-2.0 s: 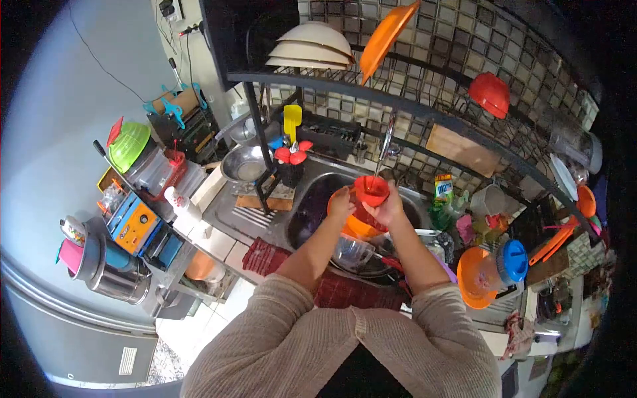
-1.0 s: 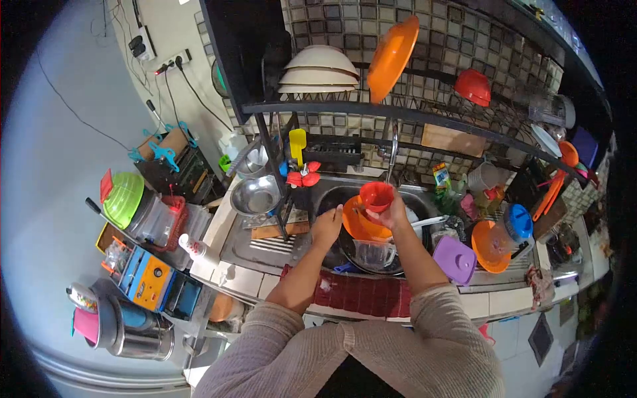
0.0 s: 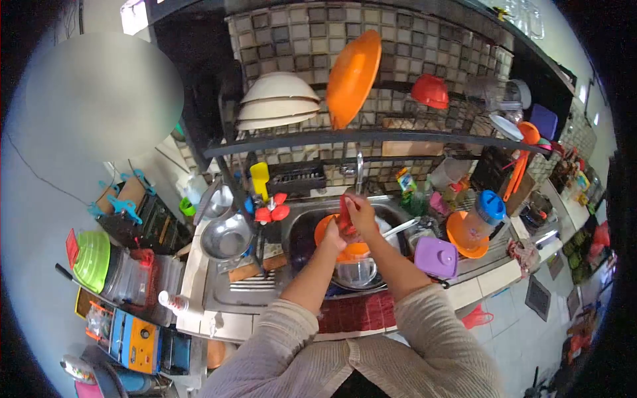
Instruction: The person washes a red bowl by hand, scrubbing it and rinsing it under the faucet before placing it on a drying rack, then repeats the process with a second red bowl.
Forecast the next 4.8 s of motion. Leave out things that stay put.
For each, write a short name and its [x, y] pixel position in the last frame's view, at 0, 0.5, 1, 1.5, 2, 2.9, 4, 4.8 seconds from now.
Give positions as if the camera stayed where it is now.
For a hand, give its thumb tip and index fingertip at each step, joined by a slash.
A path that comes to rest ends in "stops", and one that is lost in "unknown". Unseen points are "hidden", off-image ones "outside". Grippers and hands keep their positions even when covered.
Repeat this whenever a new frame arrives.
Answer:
small red bowl: [345, 215] [375, 211] [338, 200] [393, 229] [461, 193] [425, 89] [428, 83] [428, 83]
larger red plastic bowl: [352, 233] [352, 233] [352, 233] [352, 233] [352, 233] [352, 233] [357, 229] [363, 216]
left hand: [338, 214]/[346, 213] [364, 205]/[373, 199] [327, 220]/[336, 220] [332, 225]/[337, 228] [339, 235]/[339, 235] [330, 256]/[328, 252] [283, 302]/[281, 298] [314, 268]/[313, 265]
right hand: [346, 202]/[346, 197] [379, 228]/[388, 197] [350, 184]/[346, 183] [401, 240]/[394, 233] [470, 219]/[461, 196] [430, 93]/[422, 76] [371, 233]/[373, 222] [377, 213]/[378, 209]

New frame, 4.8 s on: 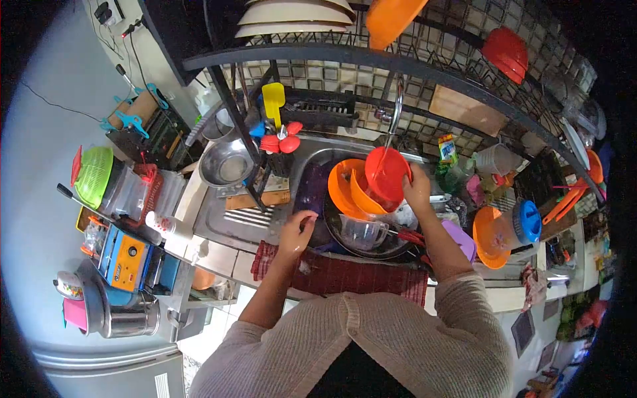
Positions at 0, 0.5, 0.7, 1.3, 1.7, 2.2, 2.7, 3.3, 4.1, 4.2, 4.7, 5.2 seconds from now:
larger red plastic bowl: [387, 174] [356, 168] [360, 163] [391, 168] [384, 170] [359, 169] [357, 164] [388, 168] [378, 181] [363, 172] [358, 162] [375, 169]
left hand: [312, 219]/[313, 215] [324, 172]/[339, 174] [328, 148]/[355, 159] [366, 145]/[383, 151] [355, 159]/[360, 159] [362, 174]/[335, 156] [366, 179]/[347, 165] [388, 153]/[378, 150] [364, 185]/[374, 187] [354, 182]/[356, 177] [347, 166]/[344, 159] [355, 152]/[367, 153]
right hand: [405, 176]/[407, 171] [371, 177]/[371, 172] [380, 177]/[383, 165] [414, 177]/[405, 171] [408, 168]/[399, 162] [386, 157]/[372, 154] [356, 161]/[372, 141] [406, 148]/[404, 157] [395, 167]/[396, 173] [378, 174]/[385, 161] [366, 180]/[368, 167] [395, 169]/[401, 149]

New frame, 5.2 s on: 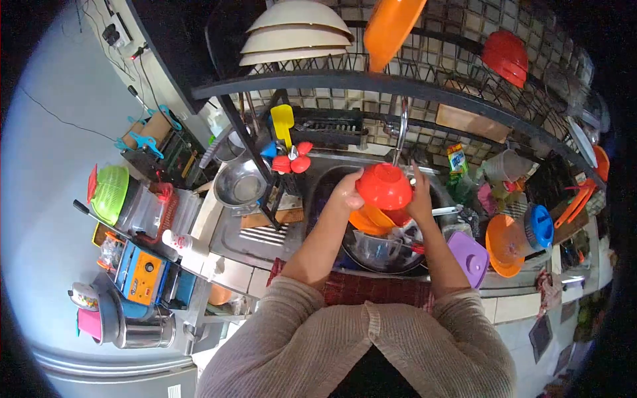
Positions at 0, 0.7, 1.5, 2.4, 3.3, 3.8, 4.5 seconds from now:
larger red plastic bowl: [384, 186] [397, 179] [378, 190] [398, 208] [344, 242] [338, 250] [326, 242]
left hand: [365, 169]/[377, 169] [370, 171]/[376, 172] [349, 186]/[357, 186] [386, 201]/[382, 198] [309, 275]/[309, 269] [323, 284]/[310, 264] [309, 273]/[302, 263]
right hand: [405, 184]/[409, 164] [423, 167]/[413, 171] [385, 173]/[396, 178] [410, 214]/[403, 203] [362, 244]/[360, 218] [358, 250]/[348, 223] [346, 240]/[337, 215]

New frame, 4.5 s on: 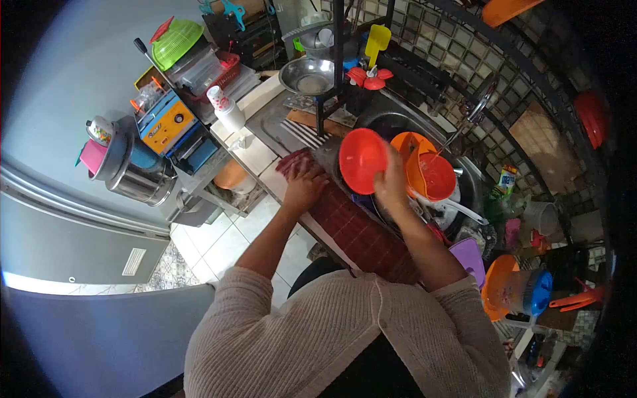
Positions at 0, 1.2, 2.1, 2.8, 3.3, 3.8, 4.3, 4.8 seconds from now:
larger red plastic bowl: [362, 160] [376, 158] [450, 155] [446, 155] [435, 158] [439, 140] [460, 148] [454, 149]
left hand: [328, 185]/[326, 173] [396, 259]/[406, 251] [442, 157]/[442, 160] [438, 122]/[451, 146] [424, 128]/[438, 140] [416, 118]/[427, 125] [442, 152]/[448, 148] [439, 121]/[450, 127]
right hand: [380, 170]/[386, 140] [394, 168]/[403, 140] [457, 168]/[469, 160] [446, 177]/[459, 148] [454, 160]/[465, 167] [450, 142]/[456, 141] [472, 158]/[480, 154] [454, 161]/[456, 157]

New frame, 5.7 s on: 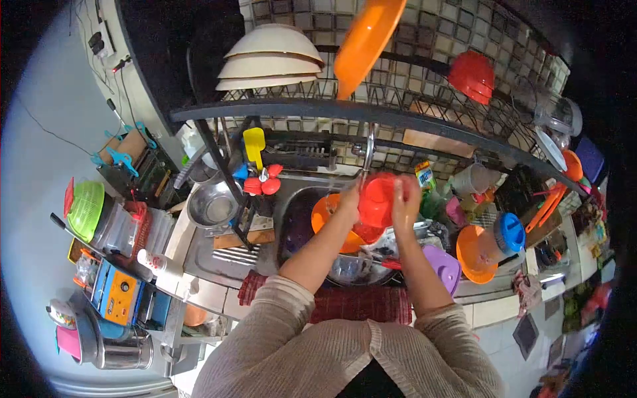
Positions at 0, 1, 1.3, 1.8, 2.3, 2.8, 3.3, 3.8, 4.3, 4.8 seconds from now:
larger red plastic bowl: [382, 200] [343, 192] [369, 194] [379, 207] [358, 195] [329, 195] [372, 199] [376, 200] [345, 194] [356, 199]
left hand: [361, 178]/[371, 182] [328, 182]/[333, 184] [342, 176]/[348, 185] [366, 199]/[377, 199] [351, 200]/[348, 177] [321, 208]/[323, 203] [356, 193]/[371, 193] [354, 179]/[368, 182] [317, 187]/[331, 186] [330, 195]/[343, 192]
right hand: [388, 187]/[402, 176] [342, 188]/[356, 167] [365, 194]/[390, 177] [389, 200]/[396, 199] [366, 209]/[369, 199] [347, 180]/[353, 186] [393, 196]/[403, 198] [399, 206]/[398, 197] [366, 179]/[361, 184] [374, 178]/[377, 190]

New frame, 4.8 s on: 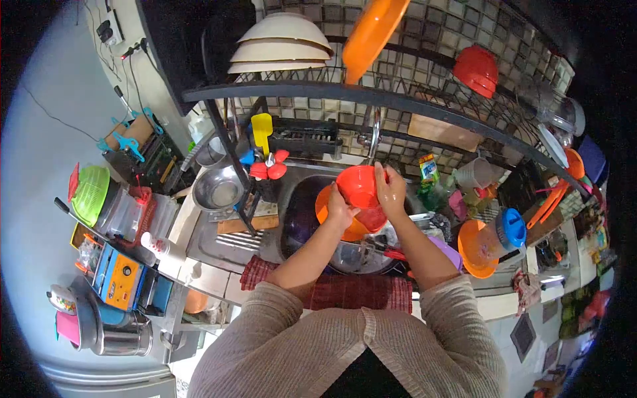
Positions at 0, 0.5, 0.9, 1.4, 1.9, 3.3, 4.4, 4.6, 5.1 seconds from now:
larger red plastic bowl: [360, 186] [389, 194] [383, 190] [334, 188] [381, 190] [363, 174] [384, 175] [404, 170] [354, 189]
left hand: [335, 182]/[347, 180] [371, 185]/[372, 173] [364, 177]/[361, 180] [306, 178]/[323, 179] [362, 177]/[378, 176] [329, 209]/[335, 223] [363, 195]/[368, 194] [359, 178]/[362, 179] [330, 182]/[341, 168]
right hand: [378, 166]/[381, 177] [410, 190]/[407, 176] [401, 191]/[404, 170] [351, 176]/[354, 169] [402, 182]/[400, 172] [372, 181]/[370, 162] [404, 176]/[405, 156] [423, 176]/[425, 153] [371, 182]/[366, 177]

